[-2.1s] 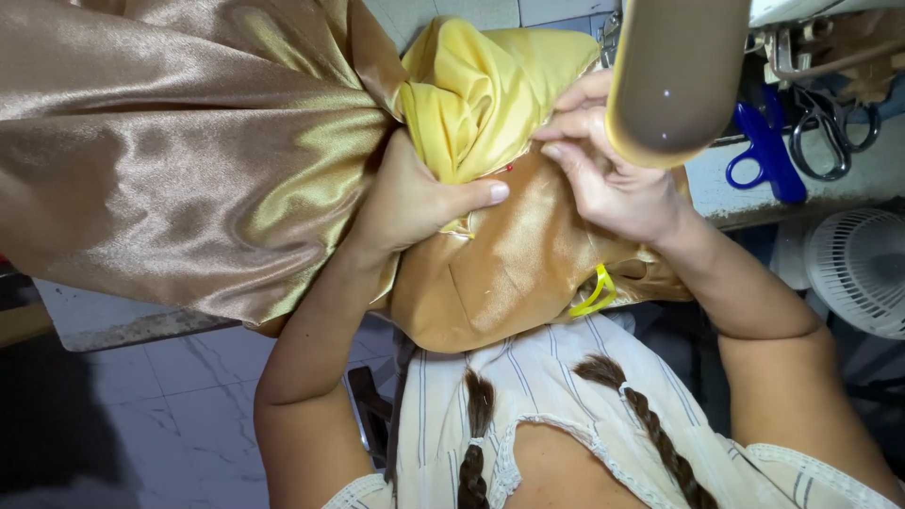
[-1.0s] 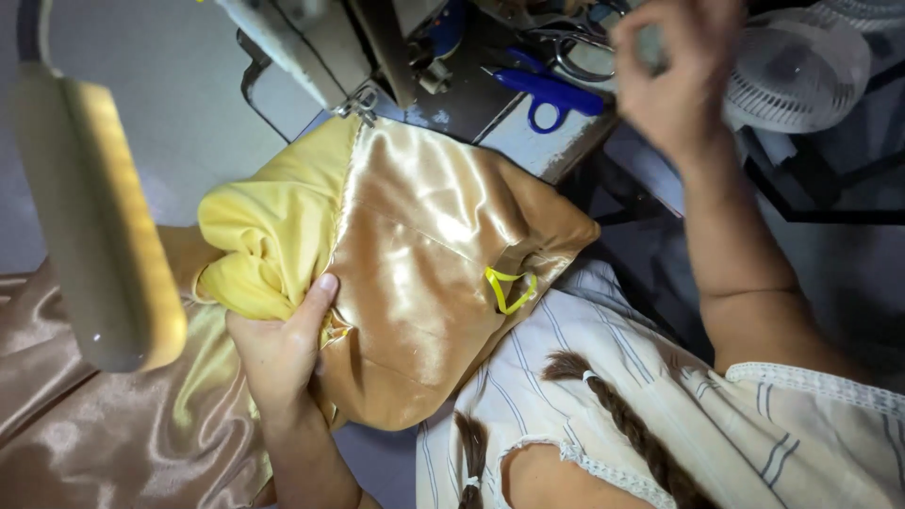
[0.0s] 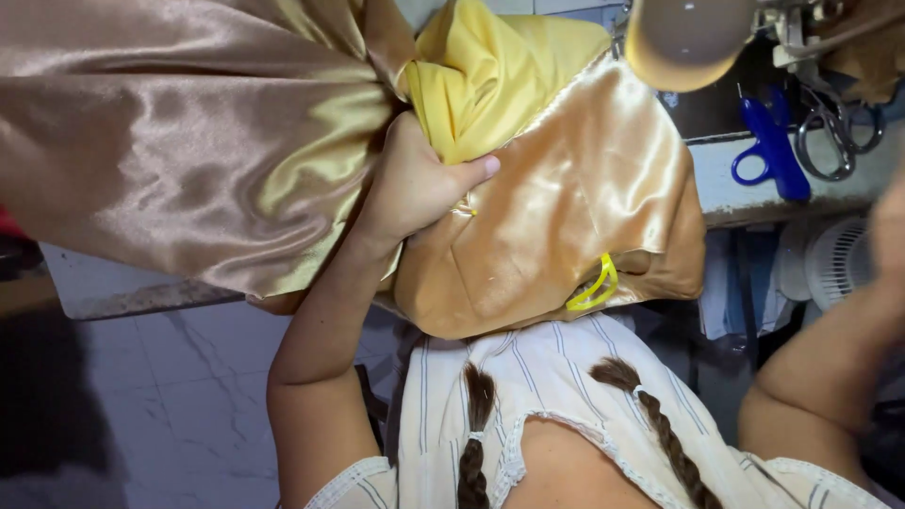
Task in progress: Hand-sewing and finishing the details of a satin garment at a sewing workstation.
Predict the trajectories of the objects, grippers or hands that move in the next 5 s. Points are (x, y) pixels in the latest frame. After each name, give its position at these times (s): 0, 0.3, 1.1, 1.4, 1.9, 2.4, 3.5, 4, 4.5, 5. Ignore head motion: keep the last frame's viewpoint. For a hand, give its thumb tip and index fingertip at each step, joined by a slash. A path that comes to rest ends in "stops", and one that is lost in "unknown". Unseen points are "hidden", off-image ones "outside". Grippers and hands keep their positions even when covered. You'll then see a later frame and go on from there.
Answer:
threaded sewing needle: hidden hidden hidden hidden hidden hidden (533, 132) (538, 134) (509, 155) (577, 169)
left hand: (518, 155)/(468, 113) (515, 158)/(477, 116) (474, 134)/(461, 124) (468, 134)/(463, 121) (477, 136)/(470, 119) (506, 160)/(464, 124) (503, 156)/(488, 119) (503, 156)/(489, 122) (504, 155)/(489, 122) (494, 163)/(484, 133)

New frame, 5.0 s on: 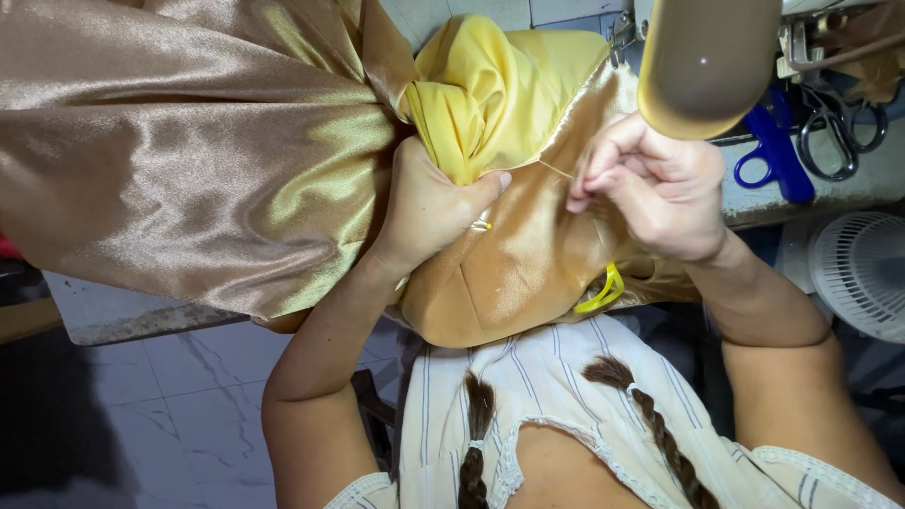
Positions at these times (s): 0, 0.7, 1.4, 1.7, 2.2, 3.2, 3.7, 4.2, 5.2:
threaded sewing needle: (585, 182) (560, 159) (538, 151) (537, 150) (534, 157) (535, 161) (529, 163) (526, 201) (533, 171)
left hand: (501, 175)/(489, 144) (505, 173)/(480, 170) (507, 173)/(485, 159) (506, 173)/(485, 158) (509, 168)/(491, 151) (517, 165)/(504, 138) (518, 163)/(503, 136) (508, 172)/(499, 147) (512, 174)/(487, 162)
right hand: (577, 176)/(581, 187) (570, 133)/(568, 148) (578, 135)/(543, 137) (580, 136)/(542, 138) (555, 130)/(542, 150) (546, 127)/(541, 154) (542, 135)/(538, 157) (545, 232)/(530, 209) (579, 143)/(549, 151)

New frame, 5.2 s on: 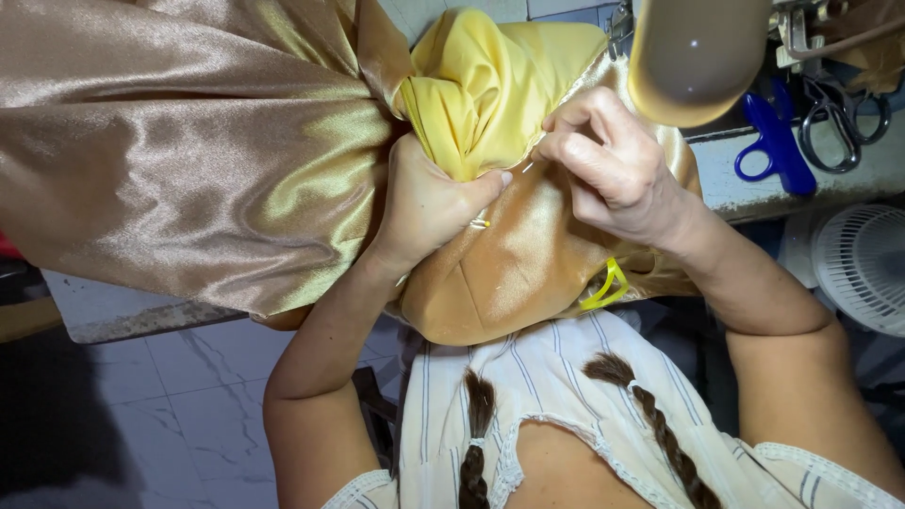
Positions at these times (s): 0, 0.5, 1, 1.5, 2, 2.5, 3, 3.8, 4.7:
threaded sewing needle: (529, 165) (530, 154) (528, 155) (524, 162) (518, 162) (581, 177) (551, 166) (525, 156) (518, 167)
left hand: (509, 169)/(484, 157) (508, 170)/(482, 153) (512, 169)/(485, 153) (518, 167)/(491, 136) (521, 164)/(497, 135) (513, 169)/(494, 136) (512, 176)/(481, 142) (513, 177)/(480, 149) (519, 177)/(490, 143)
right hand: (575, 137)/(546, 146) (569, 140)/(542, 144) (569, 125)/(541, 146) (539, 130)/(535, 153) (533, 148)/(522, 159) (565, 165)/(573, 181) (564, 140)/(559, 154) (565, 140)/(537, 148) (532, 133)/(530, 158)

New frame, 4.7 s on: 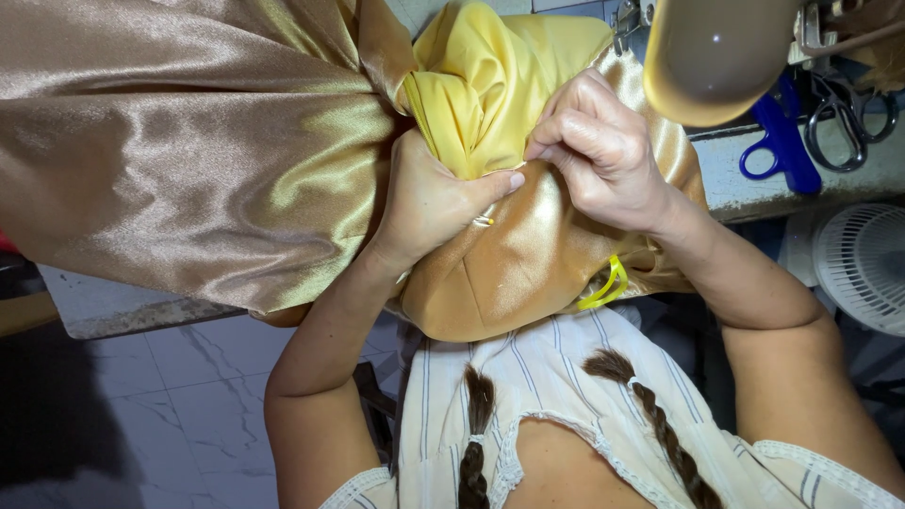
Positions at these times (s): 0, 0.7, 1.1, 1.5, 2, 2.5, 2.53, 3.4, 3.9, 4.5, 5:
threaded sewing needle: (520, 164) (508, 172) (512, 203) (577, 169) (557, 152) (536, 160) (534, 160) (520, 167) (518, 169) (526, 174) (525, 176)
left hand: (521, 173)/(493, 139) (530, 173)/(505, 136) (521, 170)/(495, 135) (522, 179)/(495, 137) (523, 185)/(493, 141) (514, 184)/(493, 136) (514, 183)/(492, 137) (519, 180)/(491, 144) (518, 181)/(493, 146) (510, 190)/(494, 140) (512, 182)/(486, 145)
right hand: (536, 129)/(533, 154) (534, 177)/(519, 171) (529, 191)/(514, 201) (579, 154)/(580, 162) (566, 145)/(576, 144) (548, 141)/(545, 152) (553, 141)/(542, 153) (573, 149)/(531, 155) (572, 151)/(531, 155) (535, 145)/(536, 161) (532, 145)/(535, 163)

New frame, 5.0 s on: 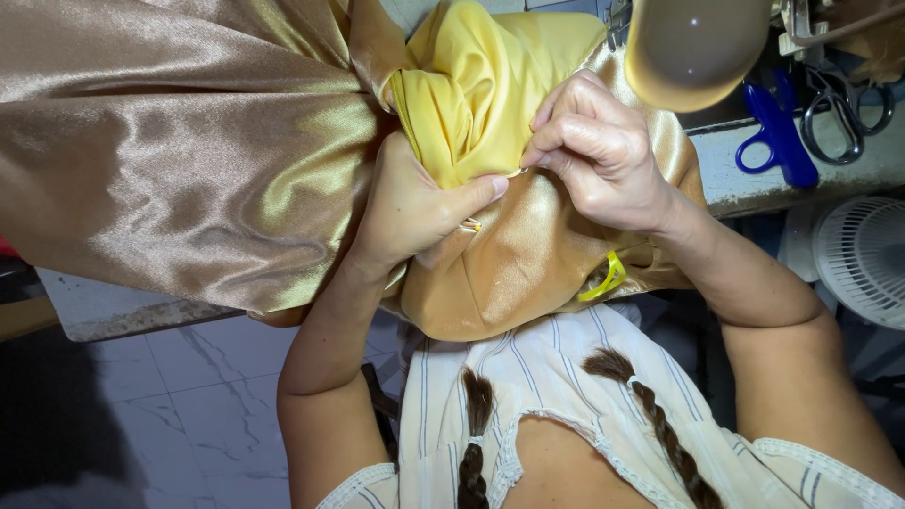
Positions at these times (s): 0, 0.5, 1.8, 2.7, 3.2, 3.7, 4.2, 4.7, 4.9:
threaded sewing needle: (518, 171) (519, 172) (541, 181) (516, 171) stops
right hand: (525, 139)/(528, 157) (522, 144)/(528, 160) (540, 155)/(546, 171) (561, 152)/(528, 155) (550, 154)/(524, 158) (543, 137)/(523, 159) (514, 137)/(516, 160) (509, 147)/(515, 158) (509, 150)/(517, 158)

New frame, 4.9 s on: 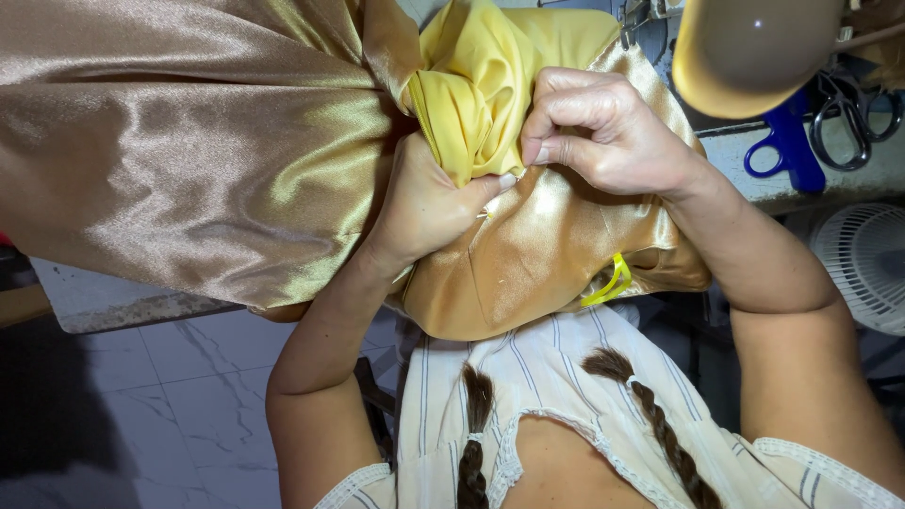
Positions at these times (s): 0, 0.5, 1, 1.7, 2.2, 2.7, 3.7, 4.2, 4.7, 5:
threaded sewing needle: (523, 168) (519, 170) (527, 196) (530, 196) (527, 197) (530, 193) (521, 177) (535, 177) (541, 181) (538, 192)
right hand: (521, 149)/(529, 158) (532, 169)/(527, 176) (546, 196)/(530, 228) (563, 172)/(535, 226) (560, 171)/(532, 225) (571, 172)/(532, 219) (539, 193)/(531, 183) (552, 178)/(539, 177) (566, 169)/(556, 185) (547, 187)/(551, 195)

